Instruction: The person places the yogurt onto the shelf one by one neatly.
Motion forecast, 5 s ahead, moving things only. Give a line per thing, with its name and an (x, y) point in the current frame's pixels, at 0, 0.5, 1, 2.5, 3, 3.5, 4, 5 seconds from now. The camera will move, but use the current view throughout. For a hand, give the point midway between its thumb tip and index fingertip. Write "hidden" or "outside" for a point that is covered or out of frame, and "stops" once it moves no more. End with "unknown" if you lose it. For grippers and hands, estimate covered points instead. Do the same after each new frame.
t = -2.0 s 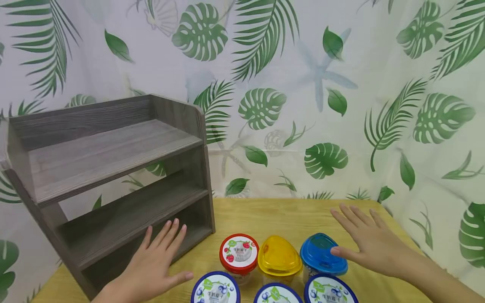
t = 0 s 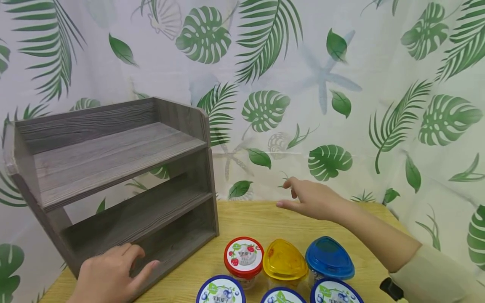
left hand: (167, 253) (149, 251) (133, 252) unknown
right hand: (285, 194) (275, 188) (263, 189) (225, 181) (221, 179) (221, 179) (222, 180) (227, 181)

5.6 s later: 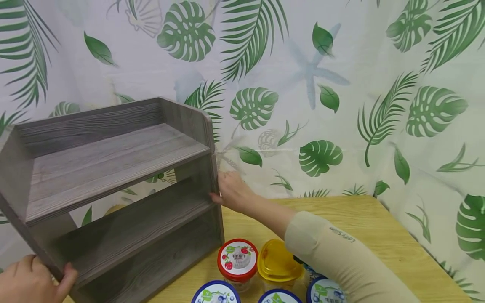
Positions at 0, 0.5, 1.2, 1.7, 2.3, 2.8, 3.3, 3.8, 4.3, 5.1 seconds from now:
gray wooden shelf: (126, 200) (133, 200) (149, 196) (165, 190) (184, 189) (198, 186) (214, 183) (228, 181) (240, 177) (261, 176)
left hand: (75, 262) (84, 261) (100, 251) (116, 238) (136, 231) (147, 219) (163, 213) (175, 209) (188, 201) (205, 198)
right hand: (225, 185) (233, 188) (245, 191) (256, 192) (272, 195) (280, 195) (294, 196) (304, 195) (315, 195) (333, 196)

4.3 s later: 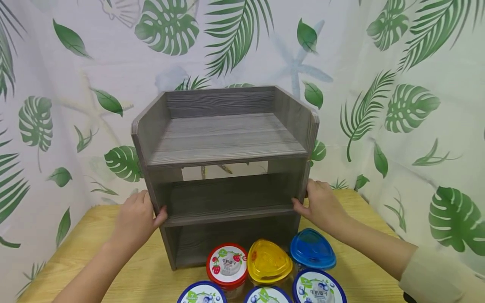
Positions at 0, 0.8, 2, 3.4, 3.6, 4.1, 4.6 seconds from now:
gray wooden shelf: (227, 175) (248, 173) (260, 172) stops
left hand: (172, 201) (191, 197) (199, 196) stops
right hand: (300, 191) (317, 191) (326, 190) (329, 201) (327, 209) (319, 232) (320, 260)

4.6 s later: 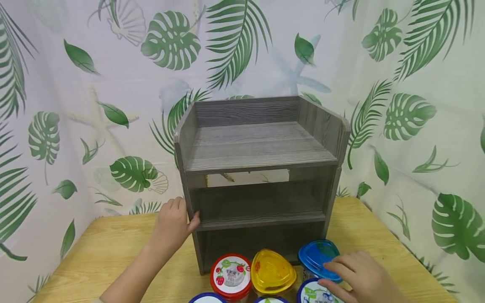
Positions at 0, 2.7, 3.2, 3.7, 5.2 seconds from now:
blueberry yogurt cup with round blue lid: (320, 296) hidden hidden hidden (307, 216)

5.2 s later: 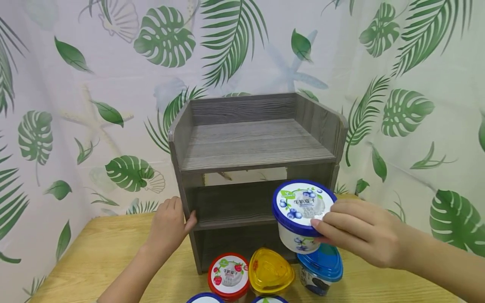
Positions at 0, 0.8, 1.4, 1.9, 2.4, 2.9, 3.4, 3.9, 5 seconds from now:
blueberry yogurt cup with round blue lid: (304, 216) (300, 170) (300, 141) (298, 137) (297, 136) (300, 130) (302, 128) stops
right hand: (317, 230) (316, 173) (316, 142) (310, 137) (304, 131) (305, 125) (308, 123) (307, 123) (302, 163)

